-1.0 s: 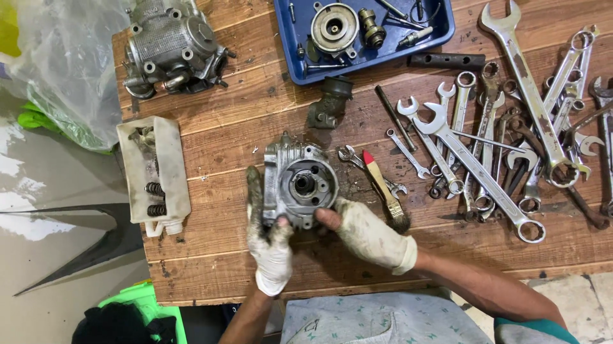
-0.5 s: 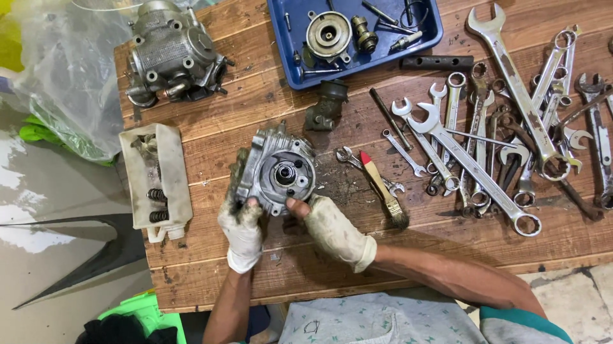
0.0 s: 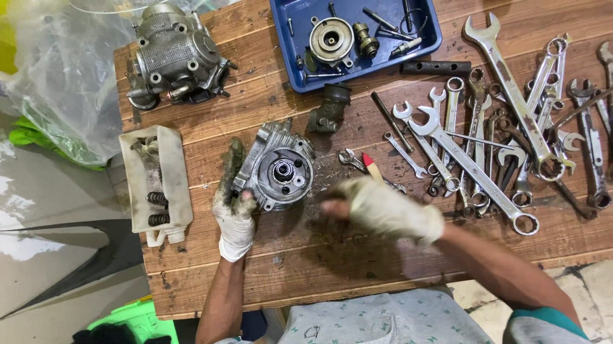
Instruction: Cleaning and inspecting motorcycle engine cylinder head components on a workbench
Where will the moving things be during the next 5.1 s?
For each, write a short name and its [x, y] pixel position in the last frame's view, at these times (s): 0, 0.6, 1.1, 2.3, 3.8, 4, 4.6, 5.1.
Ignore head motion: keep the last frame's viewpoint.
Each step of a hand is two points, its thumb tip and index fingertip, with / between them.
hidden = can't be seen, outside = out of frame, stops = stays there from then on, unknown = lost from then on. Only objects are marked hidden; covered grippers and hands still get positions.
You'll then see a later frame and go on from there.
short steel camshaft: [366, 39] [366, 39] [371, 30] [288, 179] hidden hidden hidden [293, 173]
left hand: [236, 177]/[220, 169] [202, 191]/[217, 154] [203, 182]/[218, 150] [226, 180]/[232, 164] [224, 178]/[233, 163] [223, 178]/[232, 161] [225, 178]/[234, 162] [227, 182]/[232, 159]
right hand: [325, 197]/[327, 195] [356, 55]/[395, 35] [370, 40]/[391, 36] [306, 188]/[278, 163] [288, 186]/[272, 171] [286, 188]/[273, 173] [286, 189]/[274, 169] [295, 170]/[279, 160]

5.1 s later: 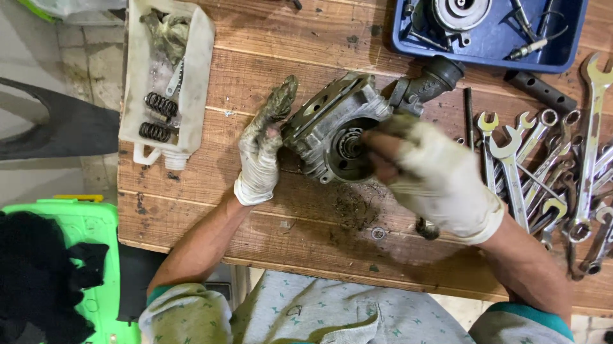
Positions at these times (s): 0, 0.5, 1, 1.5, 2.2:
left hand: [275, 127]/[282, 98] [350, 149]/[312, 77] [362, 155]/[364, 129] [367, 145]/[367, 129] [363, 155]/[367, 127]
right hand: [375, 152]/[371, 135] [386, 153]/[417, 84] [379, 162]/[393, 94] [376, 168]/[392, 97] [377, 154]/[379, 151]

